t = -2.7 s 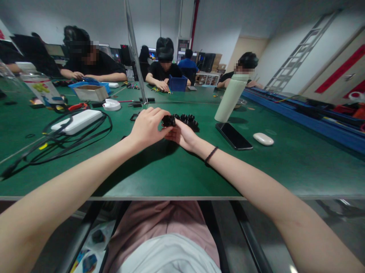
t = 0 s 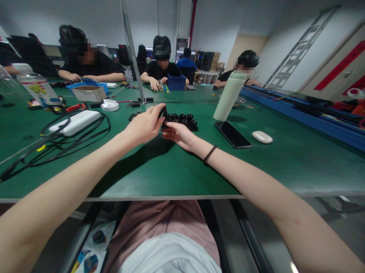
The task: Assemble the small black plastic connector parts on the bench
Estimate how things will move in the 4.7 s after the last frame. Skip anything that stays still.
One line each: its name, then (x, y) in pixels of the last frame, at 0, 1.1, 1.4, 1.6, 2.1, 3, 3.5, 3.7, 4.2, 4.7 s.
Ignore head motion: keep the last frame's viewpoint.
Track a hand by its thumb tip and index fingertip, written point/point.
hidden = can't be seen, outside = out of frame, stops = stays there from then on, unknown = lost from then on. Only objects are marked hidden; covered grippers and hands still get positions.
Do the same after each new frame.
black rectangular plastic frame: (163, 114) (169, 121) (169, 120) (168, 119) (164, 115) (158, 120) (160, 124) (158, 121) (159, 122) (163, 121)
left hand: (162, 119)/(164, 105) (161, 128)/(172, 113) (162, 127)/(171, 112) (163, 125)/(169, 112) (159, 117)/(164, 110) (155, 119)/(160, 113) (157, 123)/(163, 120) (153, 119)/(158, 119) (157, 120)/(160, 118) (161, 123)/(162, 117)

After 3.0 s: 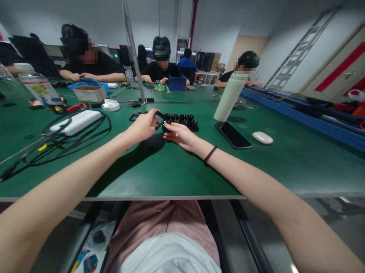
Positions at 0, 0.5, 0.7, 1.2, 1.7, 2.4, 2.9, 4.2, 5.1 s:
black rectangular plastic frame: (159, 120) (161, 124) (159, 121) (160, 122) (164, 121) (166, 123) (167, 123) (164, 124) (163, 123)
left hand: (156, 119)/(160, 113) (157, 123)/(164, 120) (154, 119)/(158, 119) (158, 120)/(160, 118) (162, 123)/(163, 117) (162, 127)/(169, 117) (161, 129)/(169, 118) (166, 125)/(169, 119) (166, 124)/(169, 120)

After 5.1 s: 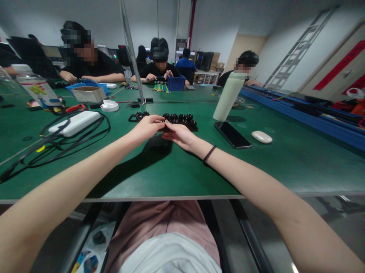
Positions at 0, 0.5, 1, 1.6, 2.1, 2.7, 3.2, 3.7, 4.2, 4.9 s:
black plastic connector body: (167, 127) (166, 126) (166, 126) (165, 127) (163, 128) (159, 131) (161, 131) stops
black rectangular plastic frame: (163, 123) (159, 116) (154, 116) (157, 118) (160, 119) (157, 130) stops
left hand: (165, 124)/(168, 120) (160, 119)/(163, 114) (157, 120)/(155, 109) (161, 125)/(160, 115) (166, 121)/(162, 120) (159, 121)/(162, 123) (159, 122)/(165, 123) (160, 123)/(162, 124) (160, 121)/(164, 121) (160, 122)/(165, 120)
right hand: (164, 122)/(163, 125) (164, 123)/(164, 126) (164, 122)/(166, 126) (162, 124)/(164, 124) (162, 124)/(164, 124) (158, 128)/(161, 124) (159, 137)/(153, 127) (156, 135)/(155, 131) (159, 135)/(158, 126) (162, 135)/(158, 126)

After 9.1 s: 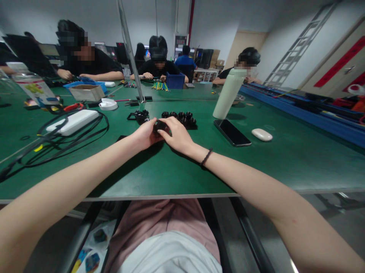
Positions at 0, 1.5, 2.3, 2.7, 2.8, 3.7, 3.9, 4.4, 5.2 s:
right hand: (159, 131)/(156, 122) (160, 131)/(157, 122) (157, 127)/(164, 121) (156, 132)/(163, 127) (156, 132)/(163, 127) (156, 133)/(164, 127) (158, 131)/(163, 126) (160, 132)/(156, 128) (160, 132)/(164, 122)

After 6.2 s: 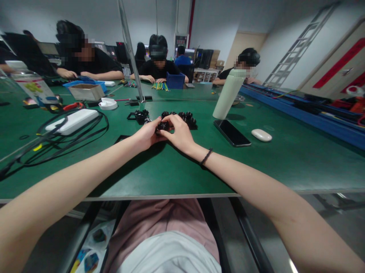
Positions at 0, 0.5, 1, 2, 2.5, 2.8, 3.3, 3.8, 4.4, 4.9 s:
black plastic connector body: (163, 127) (164, 128) (163, 127) (164, 124) (164, 122) (166, 121) (167, 124) (166, 124) (157, 119) (159, 124)
black rectangular plastic frame: (159, 127) (160, 129) (159, 127) (162, 124) (163, 122) (164, 121) (166, 124) (164, 124) (157, 119) (158, 123)
right hand: (160, 131)/(161, 124) (160, 132)/(161, 127) (160, 132)/(161, 125) (159, 126)/(167, 122) (163, 116)/(169, 120) (166, 112)/(168, 120) (168, 111)/(166, 120) (165, 114)/(166, 121) (163, 121)/(164, 119) (162, 125)/(162, 120)

